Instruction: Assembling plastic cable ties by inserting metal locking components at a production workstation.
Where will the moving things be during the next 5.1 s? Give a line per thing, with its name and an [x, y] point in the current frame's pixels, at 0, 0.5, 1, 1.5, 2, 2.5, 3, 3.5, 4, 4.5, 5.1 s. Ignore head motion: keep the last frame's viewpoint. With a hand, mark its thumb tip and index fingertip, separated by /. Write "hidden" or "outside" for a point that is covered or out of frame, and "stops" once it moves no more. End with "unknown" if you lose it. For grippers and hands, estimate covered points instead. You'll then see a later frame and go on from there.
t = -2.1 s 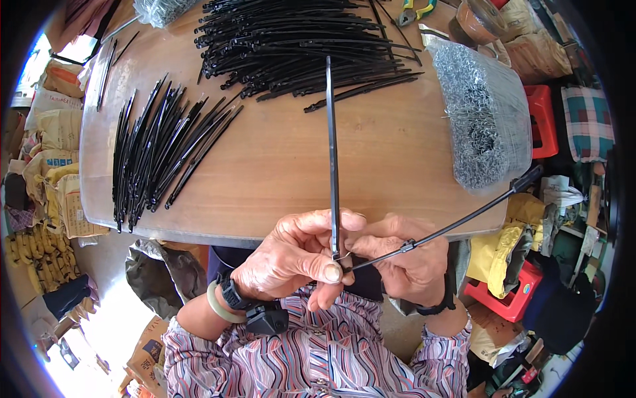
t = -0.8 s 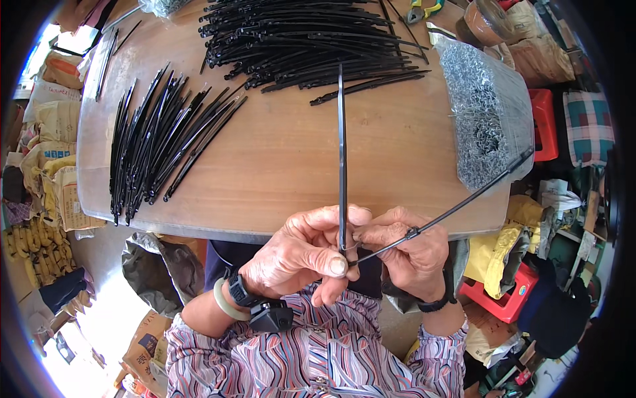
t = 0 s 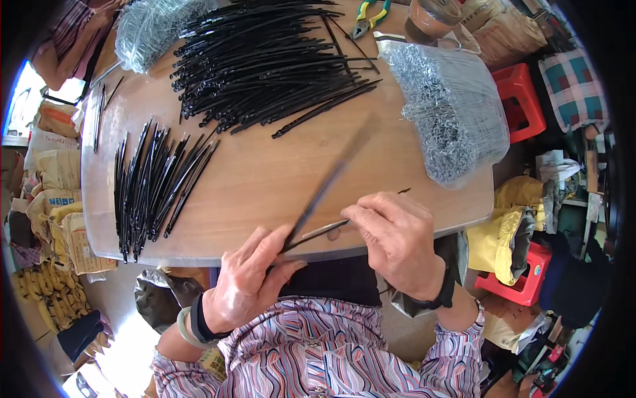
black hinged plastic rib: [316, 204] [352, 237] [181, 154] hidden hidden hidden hidden hidden hidden hidden hidden
black hinged plastic rib: hidden hidden hidden hidden [331, 89] [277, 219] [299, 221] [306, 227] [372, 257] [357, 209] [317, 224]
thin metal wire spring: hidden hidden hidden [450, 122] [393, 230] [315, 253] [317, 262] [327, 263] [327, 259] [330, 239] hidden
left hand: [290, 255]/[296, 230] [301, 255]/[323, 231] [208, 188]/[209, 164] [289, 129]/[293, 112] [268, 115]/[271, 110] [295, 270]/[305, 226] [313, 273]/[327, 234] [309, 271]/[332, 231] [286, 283]/[296, 268] [318, 248]/[326, 219] [255, 252]/[272, 233]
right hand: [363, 227]/[349, 214] [348, 241]/[344, 228] [450, 124]/[447, 115] [463, 123]/[457, 115] [418, 218]/[419, 205] [328, 256]/[316, 248] [340, 260]/[316, 254] [348, 272]/[321, 250] [362, 263]/[349, 253] [364, 241]/[349, 226] [381, 214]/[376, 204]

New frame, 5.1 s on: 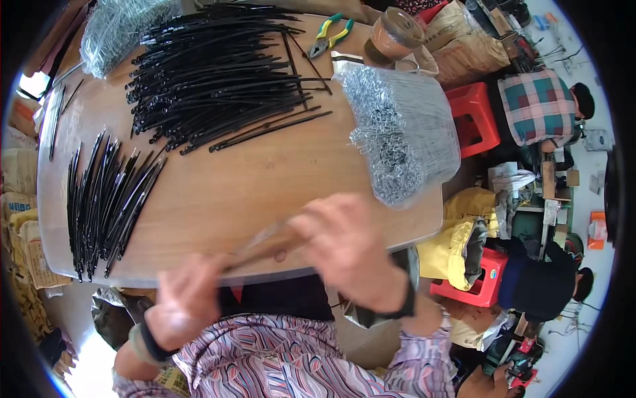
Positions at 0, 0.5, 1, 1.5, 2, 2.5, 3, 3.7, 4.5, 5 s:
black hinged plastic rib: [269, 129] [269, 129] [273, 127] [239, 160] [211, 214] [203, 255] [251, 236] [243, 247] [297, 243] [147, 215]
thin metal wire spring: hidden hidden [383, 143] [389, 138] [350, 187] [306, 239] [266, 284] [270, 287] [277, 258] hidden
left hand: [202, 276]/[217, 258] [226, 173]/[226, 151] [228, 148]/[227, 147] [171, 189]/[178, 164] [189, 303]/[204, 246] [230, 316]/[228, 263] [261, 298]/[268, 241] [250, 308]/[258, 281] [256, 271]/[268, 252] [133, 249]/[135, 228]
right hand: [323, 236]/[318, 227] [399, 141]/[400, 128] [397, 146]/[397, 137] [402, 148]/[402, 141] [362, 265]/[361, 258] [294, 278]/[278, 268] [284, 282]/[265, 276] [295, 278]/[284, 273] [306, 262]/[295, 246] [371, 183]/[373, 152]

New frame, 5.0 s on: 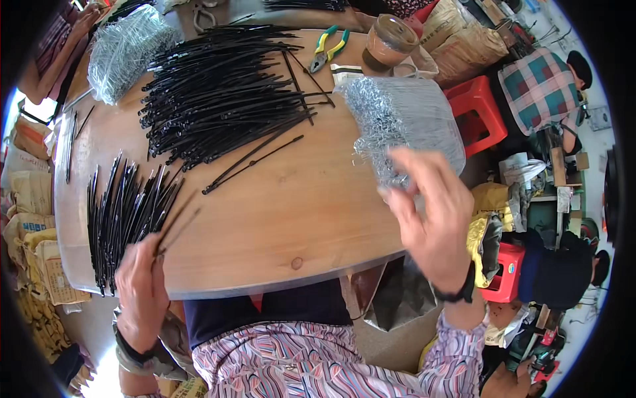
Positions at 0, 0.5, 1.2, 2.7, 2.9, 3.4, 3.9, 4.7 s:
black hinged plastic rib: [252, 157] [259, 152] [231, 252] [255, 252] [265, 254] [330, 299] [298, 247] [176, 221]
thin metal wire spring: hidden hidden [291, 271] [287, 286] [286, 292] [289, 290] [291, 275] hidden
left hand: [161, 260]/[164, 240] [220, 190]/[221, 182] [257, 297]/[258, 271] [266, 302]/[279, 257] [273, 304]/[287, 260] [258, 309]/[267, 295] [283, 281]/[285, 269] [162, 242]/[158, 211]
right hand: [382, 192]/[382, 163] [416, 252]/[401, 248] [304, 278]/[295, 269] [310, 284]/[294, 276] [306, 287]/[288, 282] [319, 288]/[304, 280] [321, 275]/[305, 262] [411, 151]/[406, 140]

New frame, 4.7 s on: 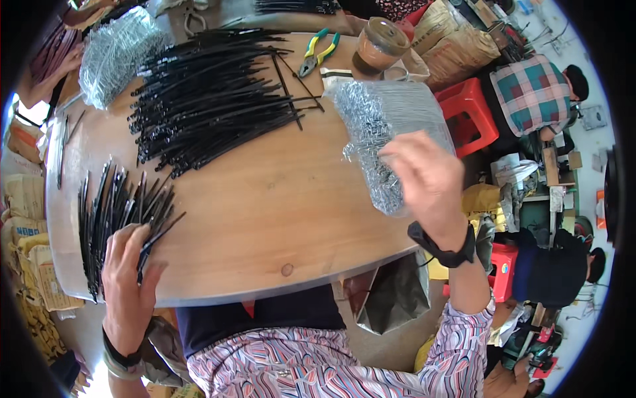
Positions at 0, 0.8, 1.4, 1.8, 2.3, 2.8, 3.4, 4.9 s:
black hinged plastic rib: hidden [239, 148] [255, 224] [232, 255] [255, 264] [265, 265] [295, 271] hidden
thin metal wire spring: hidden [305, 302] [294, 275] [281, 285] [274, 300] [285, 297] [282, 277] hidden
left hand: [148, 255]/[142, 225] [192, 172]/[189, 175] [226, 277]/[246, 254] [249, 312]/[251, 287] [267, 313]/[272, 276] [267, 310]/[278, 278] [253, 295]/[251, 282] [217, 188]/[215, 186]
right hand: [394, 156]/[387, 146] [327, 292]/[319, 286] [303, 282]/[295, 274] [293, 288]/[286, 280] [286, 301]/[276, 293] [301, 297]/[291, 287] [320, 272]/[305, 260] [378, 175]/[377, 161]

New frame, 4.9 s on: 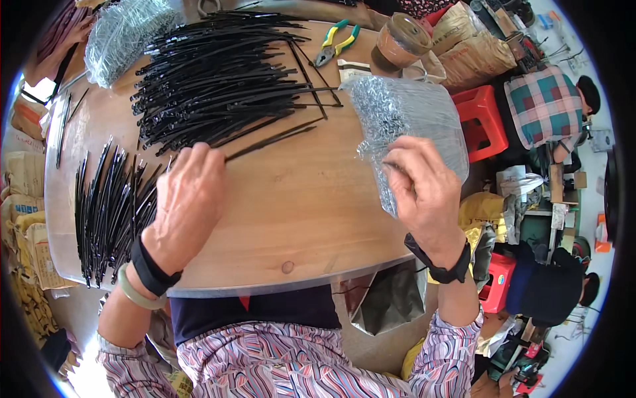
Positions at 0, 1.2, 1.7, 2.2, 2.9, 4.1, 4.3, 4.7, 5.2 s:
black hinged plastic rib: [263, 142] [231, 259] [241, 264] [276, 267] [269, 274] hidden hidden hidden hidden
black hinged plastic rib: hidden hidden hidden hidden hidden [241, 129] [237, 135] [225, 155] [206, 211]
thin metal wire spring: [385, 163] [256, 296] [264, 292] [265, 271] [255, 265] hidden hidden hidden hidden
left hand: [220, 177]/[218, 174] [249, 313]/[259, 263] [246, 305]/[265, 264] [235, 290]/[245, 270] [219, 293]/[230, 275] [196, 157]/[193, 157] [181, 148]/[178, 148] [162, 159]/[162, 173] [196, 277]/[203, 238]
right hand: [390, 177]/[392, 162] [276, 295]/[255, 288] [284, 287]/[269, 283] [313, 268]/[294, 254] [296, 272]/[288, 254] [400, 170]/[395, 157] [400, 172]/[400, 156] [392, 166]/[391, 158] [384, 163]/[380, 158]

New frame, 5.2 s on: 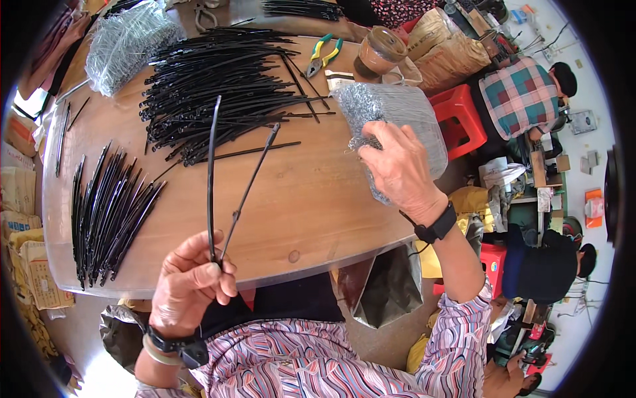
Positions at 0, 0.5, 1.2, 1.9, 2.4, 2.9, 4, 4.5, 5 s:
black hinged plastic rib: [221, 204] [194, 251] [235, 246] [252, 249] [258, 252] [304, 297] [286, 255] [113, 207] hidden
thin metal wire spring: [358, 146] [331, 188] [281, 263] [270, 285] [276, 282] [276, 275] [279, 248] hidden hidden
left hand: [213, 267]/[218, 231] [209, 295]/[211, 263] [250, 293]/[255, 248] [261, 298]/[271, 259] [267, 294]/[276, 256] [231, 295]/[246, 279] [235, 273]/[255, 255] [104, 234]/[94, 215] [124, 219]/[134, 199]
right hand: [374, 157]/[371, 153] [386, 208]/[382, 209] [301, 267]/[282, 256] [286, 282]/[268, 278] [292, 276]/[275, 271] [313, 268]/[297, 259] [305, 240]/[304, 232] [465, 153]/[446, 139] [470, 128]/[447, 117]

